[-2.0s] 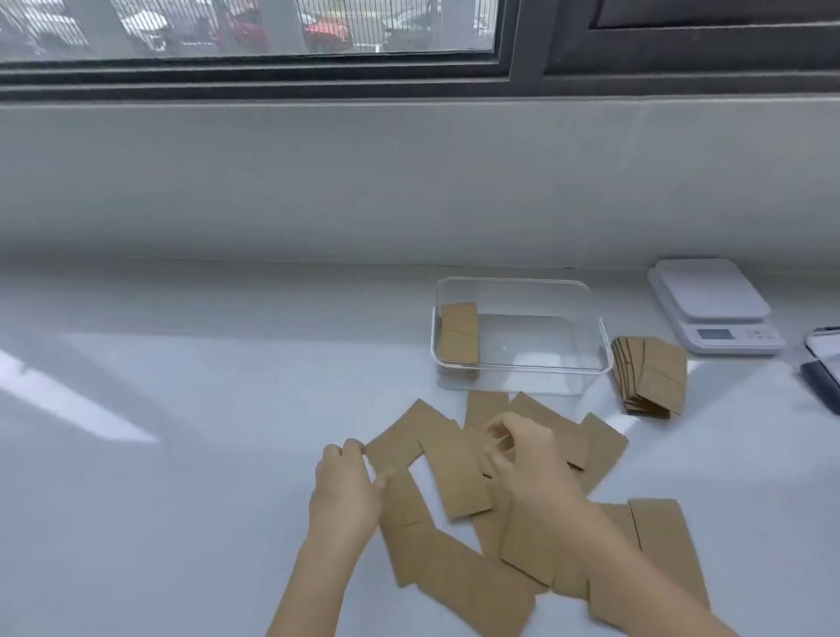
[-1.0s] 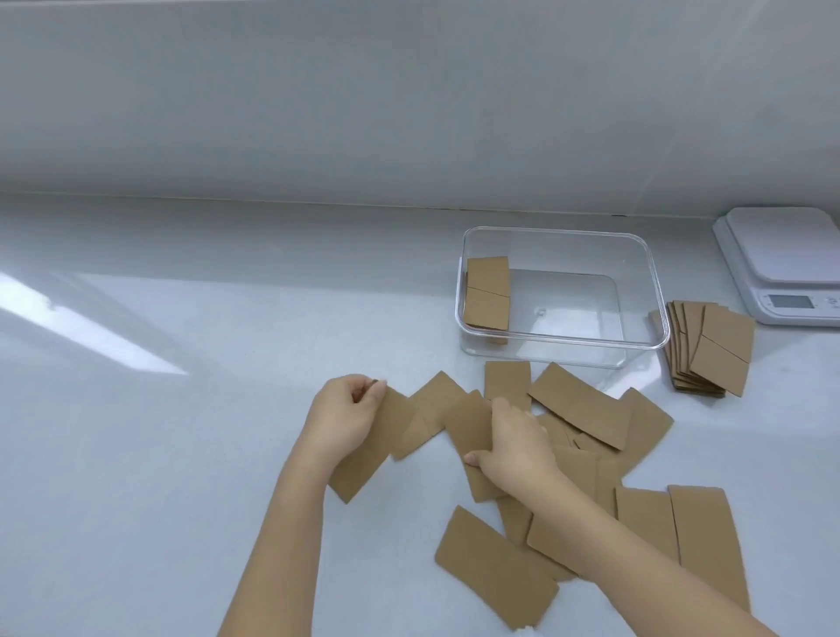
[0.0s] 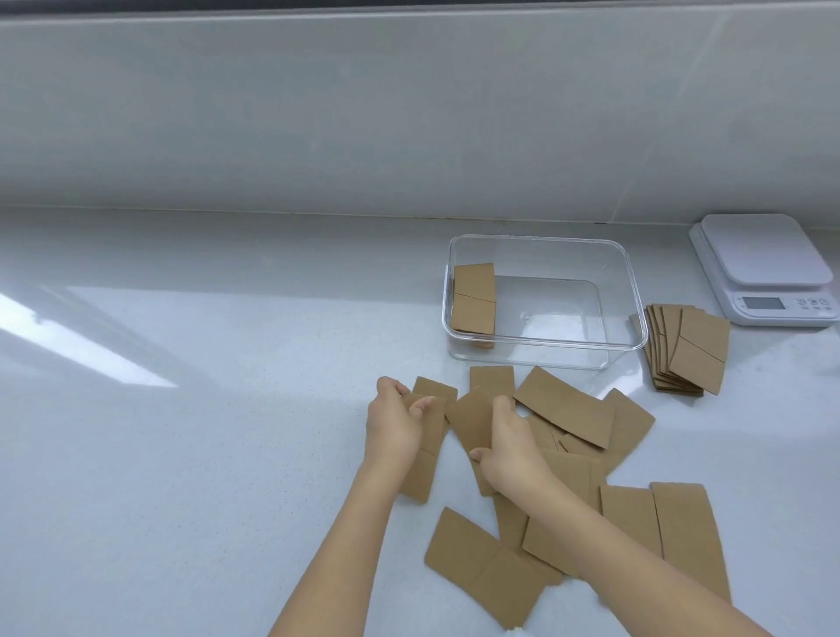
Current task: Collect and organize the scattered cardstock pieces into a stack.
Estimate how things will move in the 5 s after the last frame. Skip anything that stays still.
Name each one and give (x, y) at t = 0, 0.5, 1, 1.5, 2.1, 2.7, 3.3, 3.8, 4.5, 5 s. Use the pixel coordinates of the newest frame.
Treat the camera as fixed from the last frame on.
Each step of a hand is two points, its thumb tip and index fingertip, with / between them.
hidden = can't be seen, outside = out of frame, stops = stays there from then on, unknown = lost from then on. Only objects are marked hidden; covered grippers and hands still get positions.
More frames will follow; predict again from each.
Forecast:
bunch of brown cardstock pieces: (425, 440) (465, 420) (466, 472) (337, 472) (380, 466) (403, 443) (431, 444) (439, 457) (462, 500) (459, 514)
left hand: (421, 393)/(405, 393) (447, 352)/(430, 391) (439, 394)/(454, 349) (304, 432)/(314, 430) (358, 422)/(369, 421) (386, 398)/(401, 398) (422, 399)/(434, 398) (433, 411)/(445, 409) (460, 449)/(469, 446) (460, 460)/(465, 451)
right hand: (477, 445)/(489, 424) (465, 395)/(476, 370) (449, 423)/(437, 379) (466, 590)/(476, 509) (482, 411)/(502, 412) (453, 414)/(476, 382) (579, 397)/(554, 363) (575, 403)/(566, 381) (548, 499)/(582, 504) (548, 491)/(573, 473)

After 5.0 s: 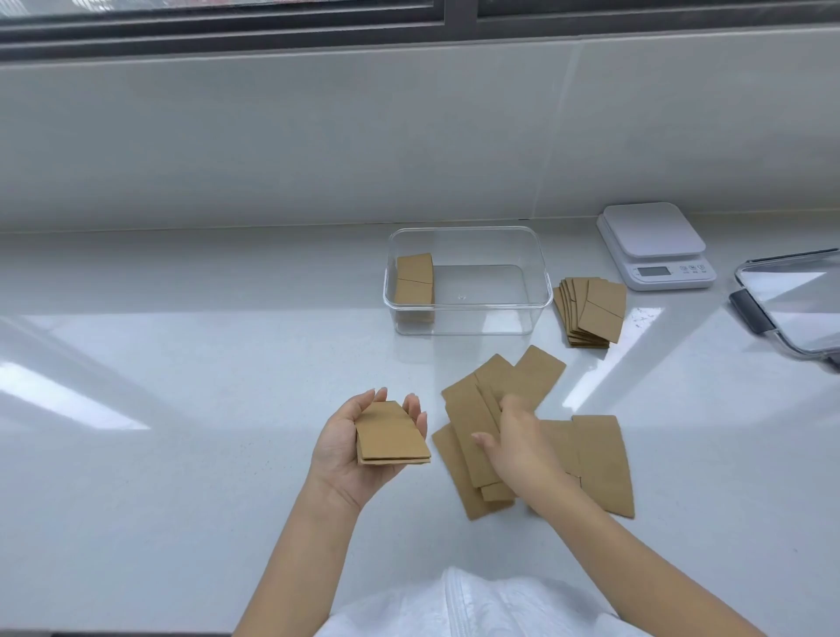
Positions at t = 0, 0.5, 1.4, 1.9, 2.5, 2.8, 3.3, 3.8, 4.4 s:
bunch of brown cardstock pieces: (391, 435) (426, 418) (422, 438) (417, 439) (411, 436) (389, 429) (396, 436) (402, 442) (386, 443)
left hand: (389, 389)/(396, 386) (353, 361)/(409, 350) (391, 367)/(412, 354) (399, 378)/(409, 367) (389, 377)/(398, 367) (362, 371)/(372, 364) (371, 377)/(382, 366) (381, 380)/(390, 369) (362, 381)/(371, 375)
right hand: (475, 426)/(498, 412) (426, 398)/(446, 380) (550, 478)/(565, 412) (566, 488)/(569, 434) (591, 483)/(610, 428) (590, 501)/(563, 429) (541, 488)/(513, 410) (554, 479)/(537, 412) (475, 448)/(476, 427)

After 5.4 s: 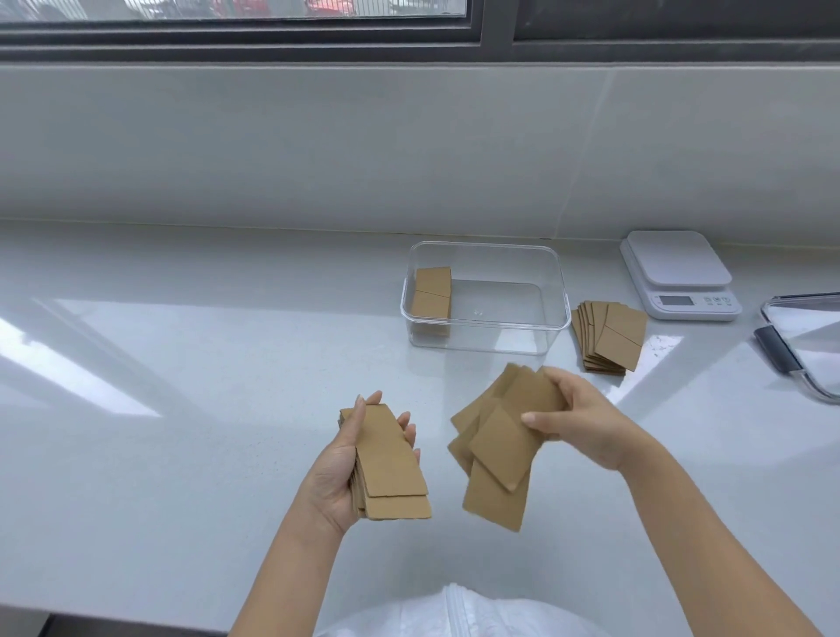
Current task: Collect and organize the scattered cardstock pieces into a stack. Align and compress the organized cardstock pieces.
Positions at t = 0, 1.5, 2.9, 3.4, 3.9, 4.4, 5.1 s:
bunch of brown cardstock pieces: (386, 462) (394, 434) (375, 418) (434, 419) (527, 440) (656, 356) (650, 327)
left hand: (370, 396)/(390, 391) (395, 406)/(410, 396) (370, 374)/(400, 380) (436, 367)/(468, 371) (547, 407)/(563, 413) (698, 339)/(661, 315) (622, 325)/(600, 308)
right hand: (522, 421)/(516, 398) (536, 409)/(563, 372) (514, 392)/(522, 383) (469, 356)/(469, 331) (553, 403)/(580, 363) (681, 336)/(638, 318) (643, 308)/(640, 311)

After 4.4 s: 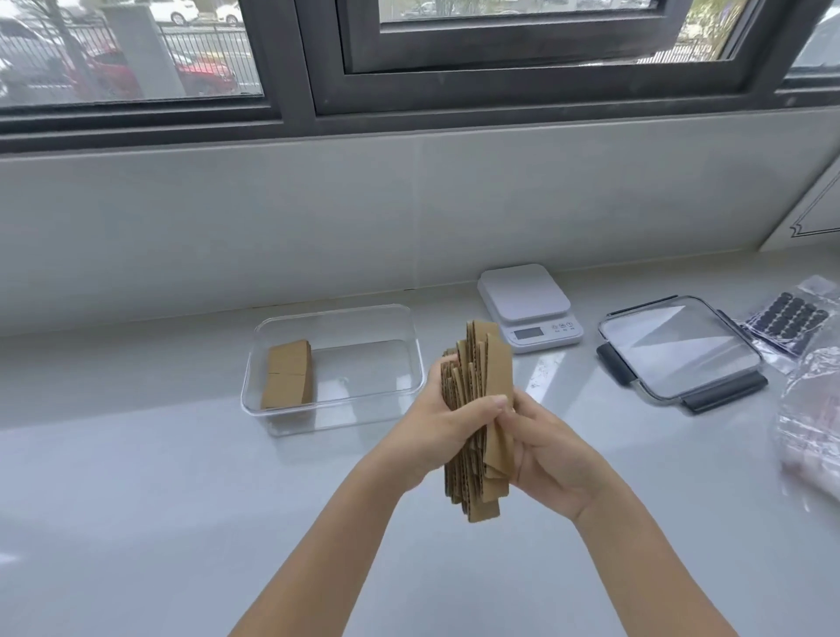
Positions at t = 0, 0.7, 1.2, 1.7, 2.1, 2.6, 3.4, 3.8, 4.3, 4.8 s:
bunch of brown cardstock pieces: (478, 420) (504, 367) (493, 381) (490, 406) (479, 453) (315, 549) (344, 552) (336, 550) (324, 516) (351, 523)
fanned stack of brown cardstock: (461, 380) (461, 371) (458, 377) (456, 405) hidden hidden hidden hidden hidden hidden
left hand: (505, 399)/(484, 371) (472, 374)/(456, 357) (461, 385)/(463, 376) (463, 400)/(482, 399) (463, 476)/(473, 447) (311, 569)/(298, 474) (319, 581)/(314, 524) (327, 579)/(322, 499) (321, 538)/(316, 440) (343, 557)/(343, 444)
right hand: (489, 400)/(460, 381) (494, 350)/(494, 352) (486, 362)/(492, 369) (471, 388)/(481, 399) (449, 442)/(472, 426) (323, 566)/(323, 516) (372, 563)/(353, 509) (339, 564)/(334, 517) (297, 582)/(310, 513) (316, 571)/(331, 491)

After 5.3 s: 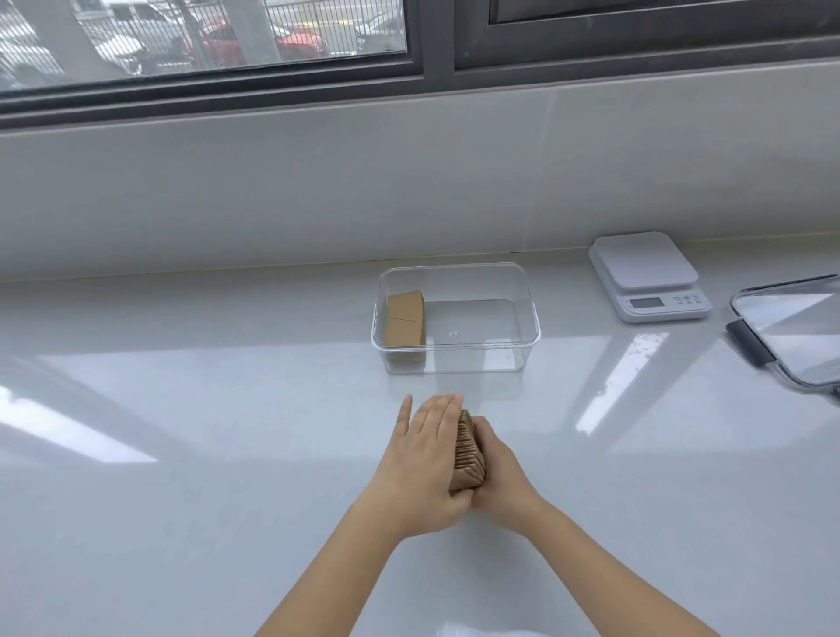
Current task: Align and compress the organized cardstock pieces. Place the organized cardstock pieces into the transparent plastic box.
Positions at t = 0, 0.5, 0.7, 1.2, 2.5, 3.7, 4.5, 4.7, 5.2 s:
bunch of brown cardstock pieces: (466, 452) (450, 464) (451, 462) (466, 465) (462, 389) (414, 348) (487, 407) (487, 406) (493, 409)
transparent plastic box: (454, 317) (454, 317) (454, 317) (454, 317) (454, 317) (453, 318) (446, 402) stops
left hand: (471, 480)/(457, 390) (461, 494)/(419, 412) (460, 494)/(415, 414) (451, 493)/(410, 412) (461, 406)/(446, 373) (414, 352)/(429, 354) (501, 402)/(471, 402) (501, 403)/(468, 397) (502, 413)/(486, 406)
right hand: (440, 485)/(446, 435) (449, 494)/(443, 427) (446, 493)/(447, 431) (467, 487)/(448, 416) (432, 380)/(426, 366) (530, 287)/(523, 307) (545, 378)/(530, 397) stops

